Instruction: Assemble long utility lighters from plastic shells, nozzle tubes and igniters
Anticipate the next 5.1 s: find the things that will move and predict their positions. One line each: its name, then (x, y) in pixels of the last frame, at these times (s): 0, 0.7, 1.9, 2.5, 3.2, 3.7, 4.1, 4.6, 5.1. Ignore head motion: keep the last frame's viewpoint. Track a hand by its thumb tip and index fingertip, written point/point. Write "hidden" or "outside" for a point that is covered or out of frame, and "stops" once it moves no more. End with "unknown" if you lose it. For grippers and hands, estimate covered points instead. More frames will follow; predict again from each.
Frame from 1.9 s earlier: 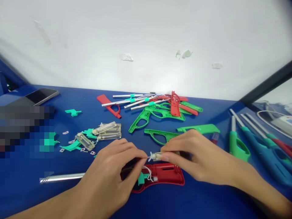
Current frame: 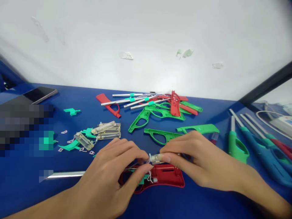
clear plastic fuel cartridge: (157, 158) (164, 161) (161, 168) (161, 168) (162, 168) (167, 171) (164, 170) (169, 177) (169, 177)
red lighter body with metal nozzle: (161, 176) (165, 175) (163, 175) (164, 175) (163, 176) (156, 177) (151, 176) stops
left hand: (144, 161)/(150, 164) (144, 178)/(151, 164) (145, 178)/(153, 165) (154, 183)/(156, 164) (143, 179)/(158, 169) (111, 173)/(137, 173) (111, 170)/(132, 164) (109, 172)/(108, 182) (113, 170)/(113, 179)
right hand: (158, 159)/(171, 168) (162, 157)/(161, 160) (161, 167)/(174, 163) (160, 170)/(174, 164) (162, 172)/(175, 166) (167, 168)/(186, 162) (166, 201)/(163, 172) (170, 202)/(150, 165) (174, 190)/(156, 161)

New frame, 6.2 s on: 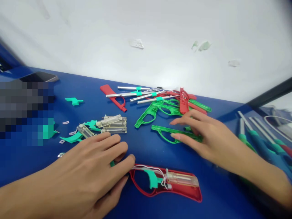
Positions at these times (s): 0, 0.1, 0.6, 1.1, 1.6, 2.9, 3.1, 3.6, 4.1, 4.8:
red lighter body with metal nozzle: (166, 182) (167, 183) (167, 182) (168, 184) (166, 182) (156, 162) (155, 162) (155, 163) (153, 163) (161, 162)
red plastic cover shell: (184, 102) (184, 102) (185, 104) (190, 108) (188, 103) (171, 150) (171, 150) (170, 154) (169, 153) (170, 130)
left hand: (125, 171)/(126, 174) (125, 171)/(127, 174) (127, 174)/(131, 173) (128, 174)/(133, 173) (127, 172)/(130, 174) (123, 152)/(132, 149) (124, 152)/(134, 153) (126, 153)/(133, 153) (126, 153)/(133, 150) (120, 158)/(146, 153)
right hand: (176, 135)/(173, 126) (178, 130)/(175, 123) (181, 120)/(179, 114) (187, 118)/(186, 111) (212, 98)/(200, 98) (176, 156)/(172, 140) (179, 162)/(172, 144) (180, 165)/(171, 146) (176, 148)/(169, 132) (176, 155)/(172, 134)

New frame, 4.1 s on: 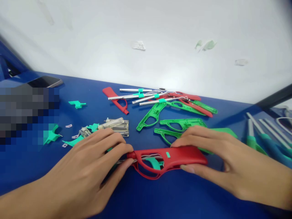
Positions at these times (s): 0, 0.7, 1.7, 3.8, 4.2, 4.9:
red lighter body with metal nozzle: (156, 168) (164, 166) (155, 166) (155, 165) (154, 167) (155, 170)
red plastic cover shell: (172, 158) (173, 132) hidden (172, 187) (171, 190) (173, 157)
left hand: (127, 157)/(134, 153) (121, 161)/(148, 156) (119, 164)/(143, 162) unknown
right hand: (180, 152)/(172, 135) (180, 159)/(176, 136) unknown

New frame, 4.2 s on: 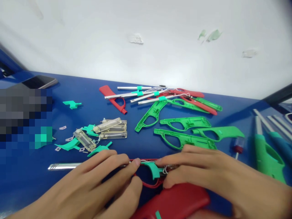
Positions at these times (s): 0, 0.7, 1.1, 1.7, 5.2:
red lighter body with metal nozzle: (154, 172) (155, 175) (156, 178) (157, 180) (162, 187)
red plastic cover shell: (173, 202) (177, 164) (176, 167) (176, 171) (164, 179)
right hand: outside/(163, 184) (185, 178)/(181, 149) (189, 176)/(178, 148) (186, 187)/(177, 158) (185, 189)/(174, 174)

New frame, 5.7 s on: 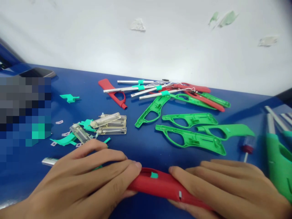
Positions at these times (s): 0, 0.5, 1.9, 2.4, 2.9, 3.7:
red lighter body with metal nozzle: (162, 191) (174, 157) (171, 181) (170, 168) (173, 163) (173, 167)
red plastic cover shell: (165, 184) (176, 151) (174, 174) (172, 158) (178, 154) (178, 159)
right hand: (180, 194)/(174, 177) (193, 161)/(181, 148) unknown

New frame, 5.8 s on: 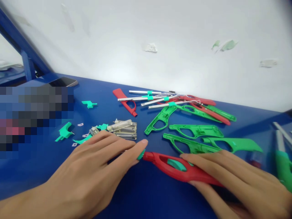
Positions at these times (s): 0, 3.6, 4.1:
red lighter body with metal nozzle: (182, 173) hidden (198, 149)
red plastic cover shell: (186, 167) hidden (203, 148)

